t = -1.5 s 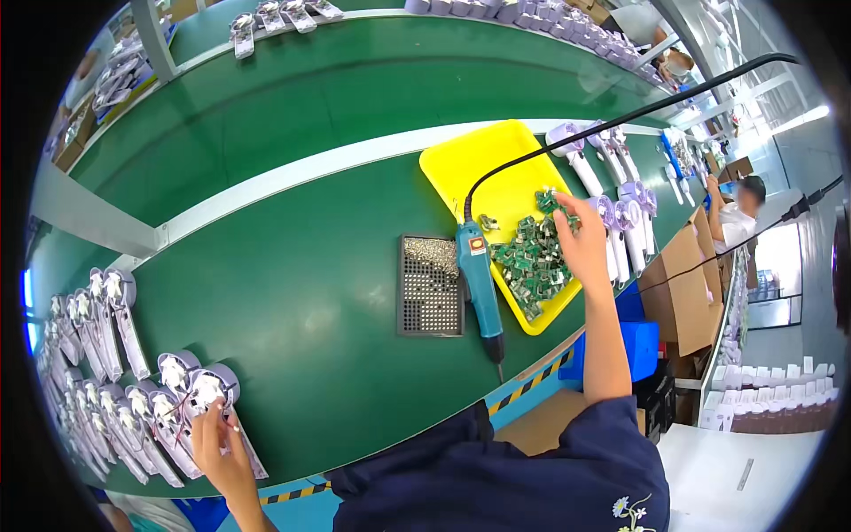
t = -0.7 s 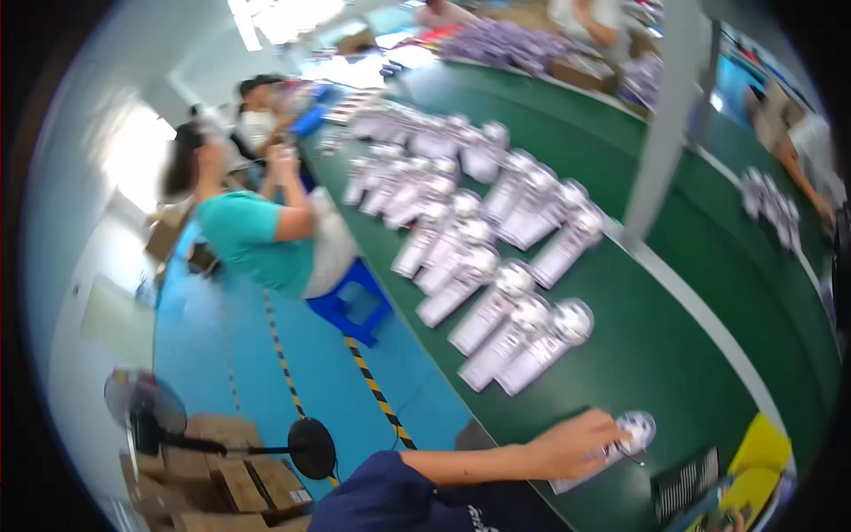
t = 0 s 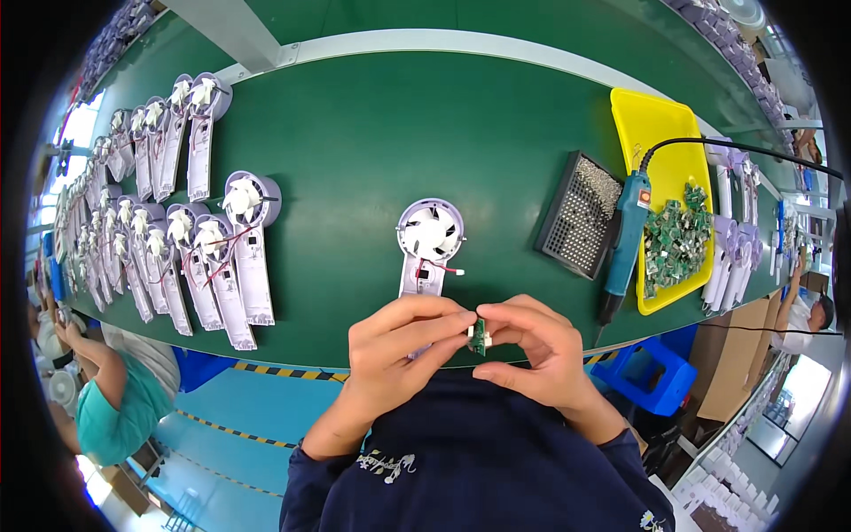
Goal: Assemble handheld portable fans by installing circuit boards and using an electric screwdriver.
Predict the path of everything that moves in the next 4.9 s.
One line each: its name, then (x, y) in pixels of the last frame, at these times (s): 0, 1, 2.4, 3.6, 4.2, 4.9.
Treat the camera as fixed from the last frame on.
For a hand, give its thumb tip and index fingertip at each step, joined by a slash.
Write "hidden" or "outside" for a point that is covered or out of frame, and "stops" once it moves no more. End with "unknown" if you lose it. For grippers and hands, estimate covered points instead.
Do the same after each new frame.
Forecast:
lilac handheld fan housing: (425, 266) (425, 266) (433, 271) (437, 268) (432, 270) (465, 256)
small green circuit board: (479, 336) (466, 378) (468, 285) (440, 285) (435, 284) (467, 264)
left hand: (464, 336)/(470, 314) (455, 382)/(456, 361) (412, 276)/(410, 264) (420, 282)/(415, 267) (427, 299)/(425, 270) (458, 280)/(457, 251)
right hand: (480, 367)/(481, 309) (475, 387)/(458, 353) (467, 305)/(466, 263) (447, 287)/(465, 246) (466, 286)/(483, 250) (619, 264)/(645, 242)

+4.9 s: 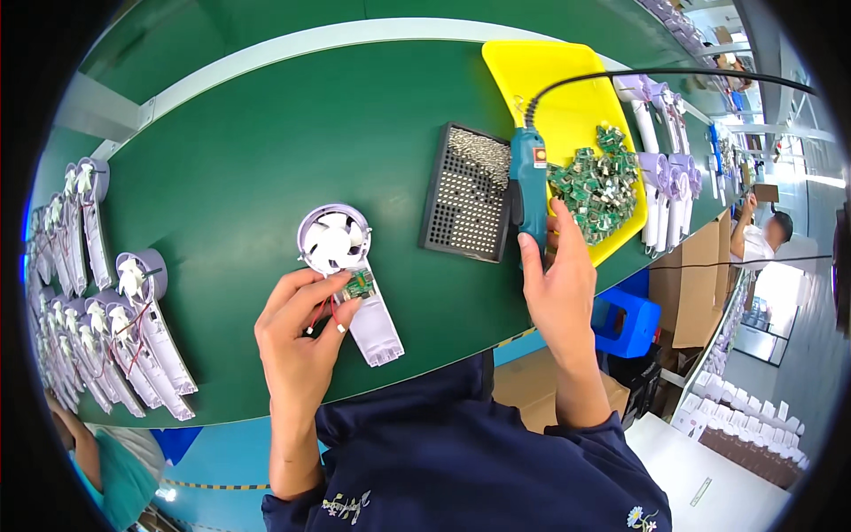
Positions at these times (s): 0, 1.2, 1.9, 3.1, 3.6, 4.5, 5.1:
lilac handheld fan housing: (351, 277) (383, 218) (381, 221) (387, 211) (391, 218) (402, 214) (399, 209)
small green circuit board: (356, 285) (390, 237) (388, 239) (393, 228) (394, 229) (410, 225) hidden
teal electric screwdriver: (531, 193) (630, 203) (633, 218) (583, 207) (564, 241) (498, 273) (570, 247)
left hand: (352, 304)/(340, 275) (378, 261)/(374, 226) (375, 263)/(378, 222) (410, 307)/(412, 279) (391, 272)/(390, 228) (397, 246)/(396, 217) (394, 237)/(410, 202)
right hand: (532, 238)/(559, 206) (680, 278)/(625, 191) (705, 266)/(656, 209) (619, 235)/(601, 235) (646, 284)/(577, 258) (458, 294)/(493, 259) (615, 274)/(516, 253)

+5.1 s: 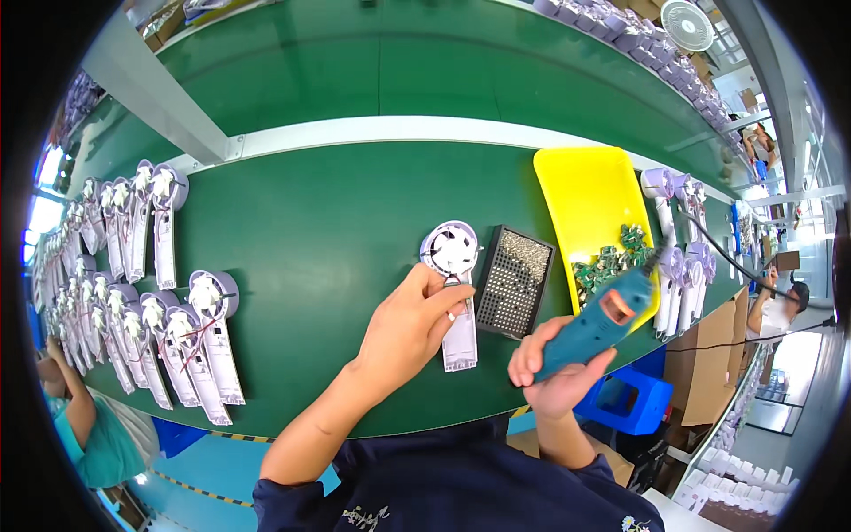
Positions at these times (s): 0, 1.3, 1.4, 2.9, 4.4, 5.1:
lilac handheld fan housing: (455, 286) (427, 288) (426, 288) (302, 0) hidden outside
small green circuit board: hidden (425, 295) (425, 294) (299, 9) hidden hidden
teal electric screwdriver: (588, 330) (487, 279) (489, 278) hidden (538, 272) (573, 329)
left hand: (448, 309)/(466, 282) (401, 287)/(404, 268) (401, 286)/(404, 268) outside (414, 63)/(428, 27) (214, 374)/(189, 342)
right hand: (621, 352)/(545, 332) (440, 313)/(447, 303) (439, 313)/(446, 304) (564, 379)/(533, 363) (539, 306)/(512, 316) (582, 341)/(554, 326)

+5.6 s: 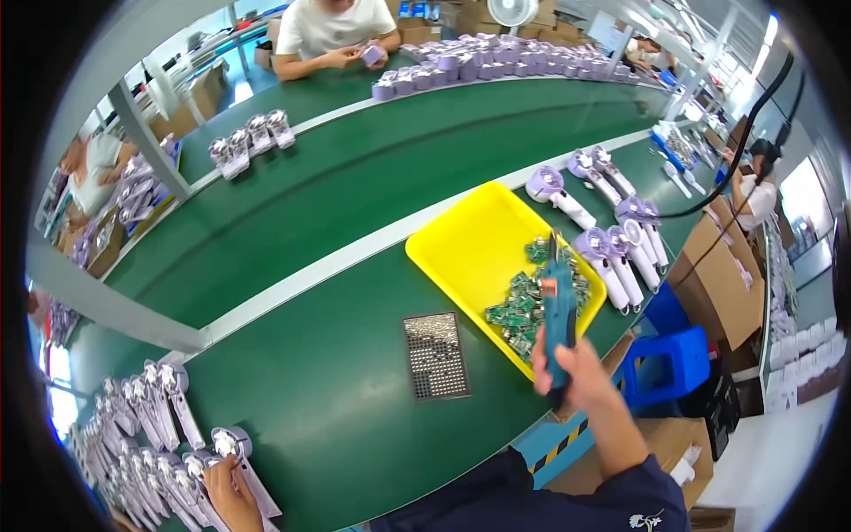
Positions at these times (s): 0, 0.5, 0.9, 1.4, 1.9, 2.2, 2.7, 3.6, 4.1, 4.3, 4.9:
teal electric screwdriver: (558, 322) (553, 219) (565, 222) (386, 322) (408, 345) (404, 340) (406, 347) (403, 362) (403, 362) (405, 356) (405, 355)
lilac handheld fan housing: (245, 468) (299, 423) (329, 422) (319, 410) stops
small green circuit board: hidden hidden (534, 252) (376, 375) (386, 393) (394, 399) (389, 402) (385, 414) (385, 414) (386, 406) (384, 403)
left hand: (234, 472)/(234, 467) (282, 436)/(283, 432) (329, 448)/(308, 413) (370, 388)/(362, 366) (378, 395)/(379, 382) (383, 400)/(387, 395) (390, 410)/(382, 403) (383, 421)/(379, 417) (381, 423)/(378, 418) (381, 416)/(378, 409) (379, 412)/(374, 402)
right hand: (557, 347)/(539, 337) (549, 243)/(560, 222) (546, 249)/(553, 222) (379, 368)/(374, 342) (397, 412)/(382, 340) (393, 388)/(393, 362) (393, 395)/(390, 365) (387, 426)/(378, 383) (393, 425)/(383, 382) (393, 416)/(382, 377) (392, 412)/(383, 375)

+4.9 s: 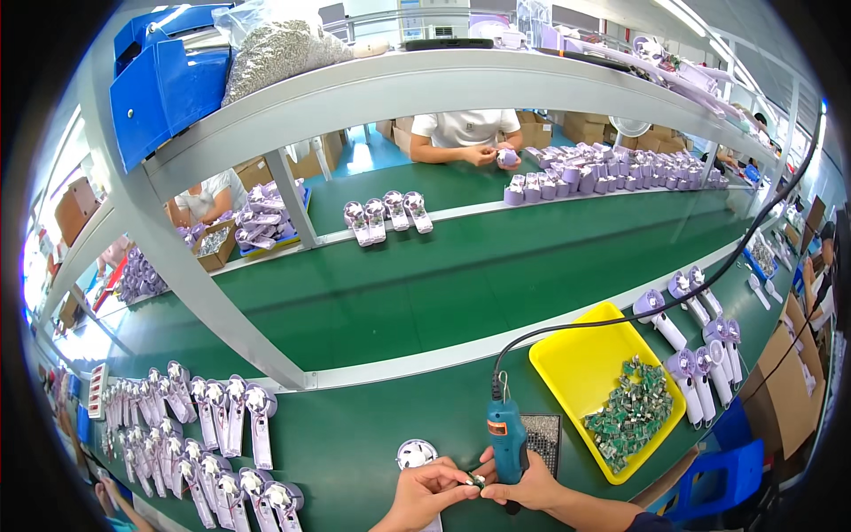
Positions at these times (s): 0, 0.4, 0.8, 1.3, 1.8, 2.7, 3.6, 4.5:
teal electric screwdriver: (507, 444) (506, 442) (509, 443) (521, 431) (468, 456) (463, 460) (467, 453) (466, 453)
small green circuit board: (476, 481) (475, 479) (475, 478) (493, 452) (453, 483) (440, 487) stops
left hand: (469, 488)/(468, 479) (469, 486)/(467, 476) (473, 485)/(469, 479) (407, 508)/(382, 460) (418, 485)/(420, 474) (425, 483)/(420, 477) (425, 490)/(421, 483) (433, 496)/(427, 484)
right hand: (482, 490)/(480, 457) (481, 488)/(478, 455) (484, 492)/(482, 456) (498, 463)/(495, 439) (458, 497)/(461, 469) (451, 487)/(457, 459) (444, 490)/(465, 467) (442, 489)/(464, 468)

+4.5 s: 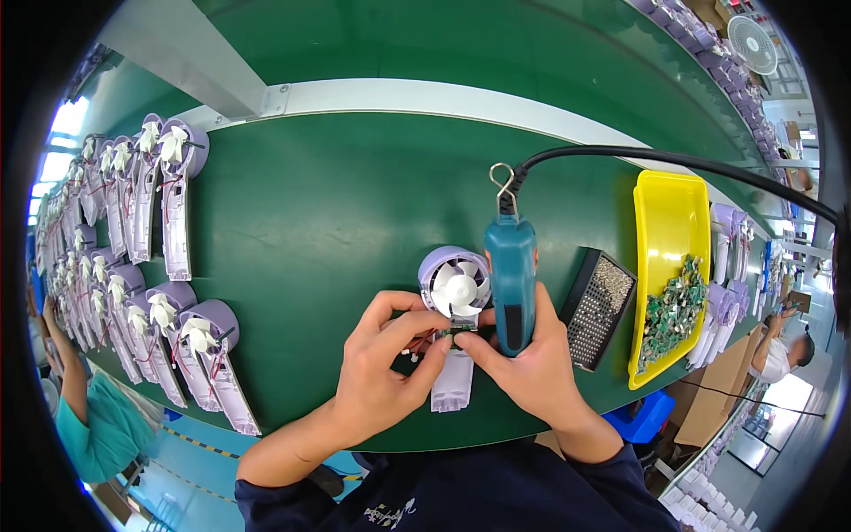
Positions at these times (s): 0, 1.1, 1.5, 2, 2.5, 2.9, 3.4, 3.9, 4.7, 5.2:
teal electric screwdriver: (512, 283) (506, 283) (478, 262) (753, 370) (710, 370) (709, 361) (707, 366) (715, 375) (674, 383) (710, 337)
lilac handheld fan housing: (455, 323) (451, 320) (443, 313) (509, 279) (519, 282) (525, 282) (526, 283) (526, 281) (535, 285) (540, 280)
small green circuit board: (455, 334) (445, 336) (438, 320) (505, 278) (512, 284) (516, 286) (520, 287) (522, 284) (536, 288) (538, 285)
left hand: (445, 343)/(443, 322) (446, 342)/(443, 321) (438, 335)/(443, 303) (495, 295)/(504, 264) (504, 303)/(514, 270) (507, 305)/(519, 271) (508, 303)/(521, 271) (513, 303)/(526, 269) (531, 307)/(541, 275) (534, 301)/(543, 268)
right hand: (462, 335)/(498, 304) (461, 328)/(490, 307) (452, 317)/(478, 287) (749, 425)/(783, 316) (701, 416)/(697, 338) (704, 408)/(696, 329) (696, 413)/(691, 332) (706, 423)/(711, 344) (660, 435)/(646, 338) (713, 380)/(695, 307)

